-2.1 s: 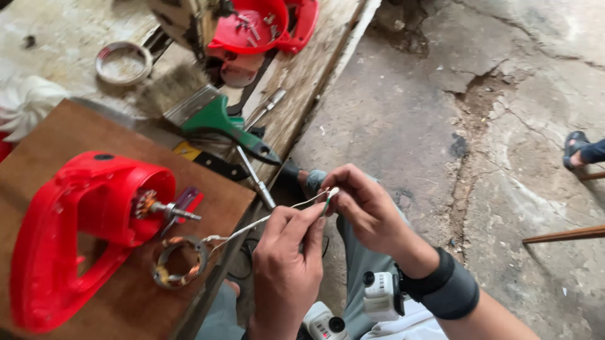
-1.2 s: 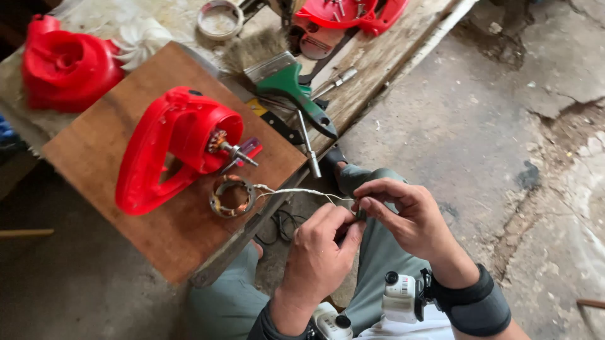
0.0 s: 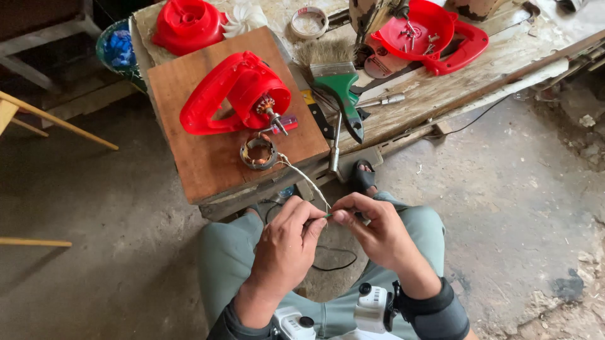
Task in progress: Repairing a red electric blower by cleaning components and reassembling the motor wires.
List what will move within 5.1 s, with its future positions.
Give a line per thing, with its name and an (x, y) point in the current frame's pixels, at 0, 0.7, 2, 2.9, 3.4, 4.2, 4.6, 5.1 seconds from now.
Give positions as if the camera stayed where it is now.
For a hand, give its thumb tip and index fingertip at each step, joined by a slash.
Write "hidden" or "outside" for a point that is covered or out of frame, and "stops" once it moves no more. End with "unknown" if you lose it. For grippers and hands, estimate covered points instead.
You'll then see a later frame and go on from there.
white masking tape roll: (309, 23) (309, 23) (309, 23) (309, 23) (309, 23) (309, 23) (297, 30) outside
motor stator's white lead wires: (308, 180) (311, 183) (321, 141) (286, 145) (275, 151) (241, 140) (226, 137) (204, 137)
black power cord: (336, 267) (332, 275) (319, 240) (299, 245) (292, 259) (284, 248) (222, 235) (213, 227)
left hand: (324, 219)/(319, 217) (324, 215)/(324, 209) (288, 173)/(293, 162) (274, 177)/(280, 168) (278, 177)/(283, 169) (276, 179)/(283, 171) (281, 187)/(283, 180) (273, 194)/(275, 187)
right hand: (334, 215)/(334, 212) (347, 192)/(342, 198) (388, 140)/(399, 120) (390, 156)/(396, 127) (394, 156)/(401, 124) (359, 100)/(360, 92) (316, 58)/(307, 49) (304, 24)/(308, 23)

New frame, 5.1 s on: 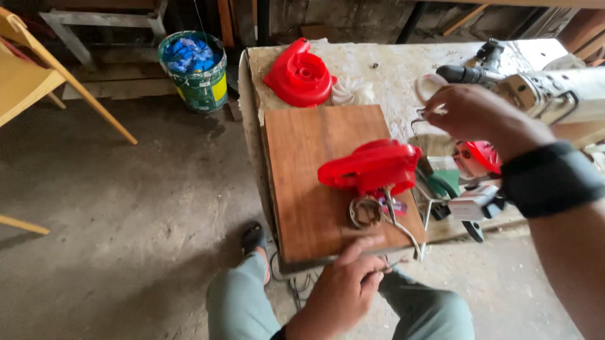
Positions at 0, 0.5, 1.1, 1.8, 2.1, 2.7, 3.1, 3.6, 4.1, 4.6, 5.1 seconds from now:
white masking tape roll: (430, 89) (488, 262) (422, 320) (418, 326) (437, 336) outside outside outside outside outside (460, 318)
strip of white tape: hidden hidden hidden hidden hidden hidden (414, 319) (423, 331) outside (431, 335) (429, 326)
motor stator's white lead wires: (406, 234) (432, 255) (440, 269) stops
black power cord: (295, 288) outside outside stops
left hand: (379, 276)/(382, 269) (382, 270)/(375, 269) (380, 274)/(376, 271) (388, 313)/(387, 303) (409, 331)/(408, 308) outside (404, 307)/(405, 307) outside outside (461, 335)/(490, 333) outside
right hand: (427, 118)/(424, 116) (472, 277)/(475, 250) (427, 339)/(424, 329) (431, 336)/(431, 308) outside/(437, 328) outside outside outside/(430, 313) outside/(404, 339) outside/(479, 336) (433, 334)/(436, 315)

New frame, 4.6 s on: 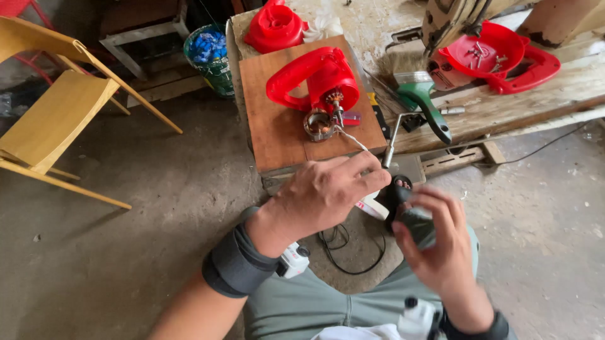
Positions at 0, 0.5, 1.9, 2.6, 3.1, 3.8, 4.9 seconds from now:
white masking tape roll: (372, 208) (394, 193) (426, 188) (429, 209) (422, 227) (426, 213) (462, 90)
strip of white tape: (358, 201) (361, 198) (391, 207) (408, 256) (404, 224) (381, 220) (388, 204)
left hand: (362, 183)/(380, 174) (328, 204)/(340, 199) (372, 211)/(368, 205) (413, 224)/(407, 206) (401, 229)/(405, 212) (380, 193)/(377, 193) (380, 206)/(377, 191)
right hand: (402, 218)/(408, 203) (382, 217)/(387, 202) (413, 209)/(423, 184) (413, 227)/(418, 221) (413, 232)/(414, 223) (410, 232)/(408, 225) (387, 213)/(389, 202)

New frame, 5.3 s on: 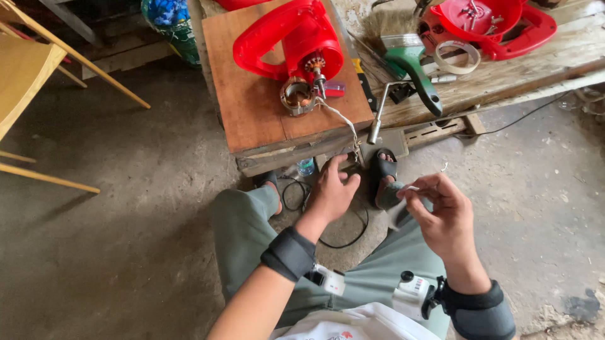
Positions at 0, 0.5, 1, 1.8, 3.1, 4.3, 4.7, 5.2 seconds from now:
strip of white tape: (408, 191) (419, 204) (396, 205) (380, 197) (391, 204) (408, 206) (406, 207) (403, 209)
motor stator's white lead wires: (347, 121) (356, 125) (354, 123) (364, 133) (380, 140) (389, 132) (390, 131) (396, 131)
black power cord: (340, 245) (345, 245) (340, 244) (348, 250) (367, 254) (374, 246) (378, 245) (383, 245)
left hand: (357, 175)/(345, 156) (358, 180)/(360, 175) (364, 190)/(361, 185) (371, 198)/(376, 190) (383, 202)/(388, 204) (387, 199)/(391, 195) (392, 198)/(394, 199) (392, 200)/(398, 197)
right hand: (410, 197)/(413, 189) (420, 209)/(418, 199) (387, 204)/(385, 195) (377, 200)/(381, 198) (396, 206)/(397, 198) (415, 215)/(416, 209) (413, 215)/(415, 208) (407, 215)/(408, 206)

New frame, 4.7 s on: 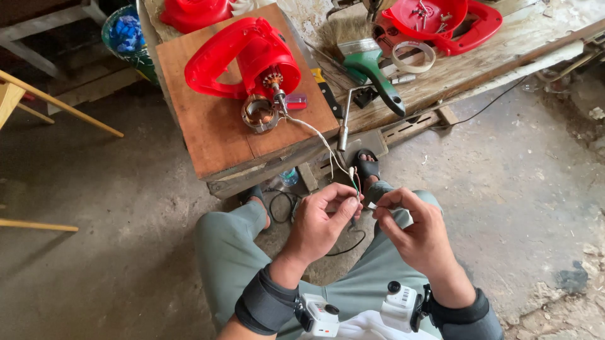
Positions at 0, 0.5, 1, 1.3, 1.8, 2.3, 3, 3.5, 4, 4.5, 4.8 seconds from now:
strip of white tape: (373, 206) (371, 209) (366, 206) (369, 207) (357, 206) (366, 188) (364, 185) (354, 204) (354, 221) (362, 181) (379, 200)
left hand: (356, 200)/(360, 200) (357, 202)/(363, 198) (350, 209)/(352, 197) (352, 210)/(352, 203) (353, 205)/(352, 205) (351, 197)/(349, 199) (357, 202)/(348, 189) (344, 211)/(336, 210) (358, 198)/(353, 206) (341, 199)/(336, 194) (348, 204)/(351, 195)
right hand: (381, 213)/(382, 206) (376, 214)/(375, 205) (363, 209)/(362, 203) (364, 206)/(363, 202) (364, 207)/(361, 200) (359, 212)/(357, 203) (365, 206)/(360, 203) (370, 200)/(368, 197) (359, 209)/(355, 200) stops

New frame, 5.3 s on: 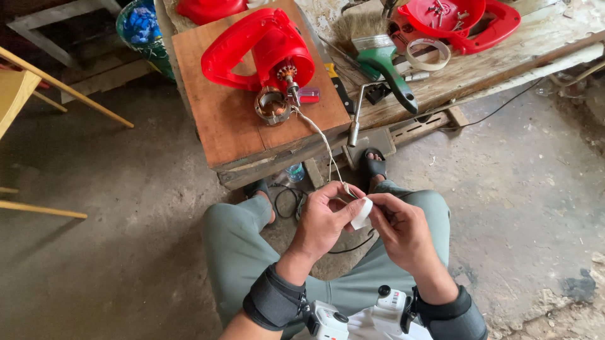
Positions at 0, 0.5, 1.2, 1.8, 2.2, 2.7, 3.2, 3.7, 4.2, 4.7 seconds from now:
strip of white tape: (361, 212) (367, 193) (361, 198) (362, 199) (377, 186) (363, 211) (362, 205) (362, 193) (359, 192) (360, 184)
left hand: (362, 201)/(363, 197) (356, 192)/(347, 195) (364, 204)/(364, 187) (362, 203)/(360, 203) (359, 200)/(361, 176) (359, 202)/(355, 194) (352, 190)/(342, 190) (347, 205)/(350, 188) (350, 211)/(351, 196) (359, 207)/(357, 168)
right hand: (371, 211)/(364, 202) (362, 216)/(375, 202) (372, 208)/(372, 200) (371, 198)/(371, 189) (367, 206)/(365, 198) (368, 207)/(364, 201) (361, 218)/(362, 209) (364, 212)/(364, 206) (367, 209)/(366, 205) (374, 202)/(367, 202)

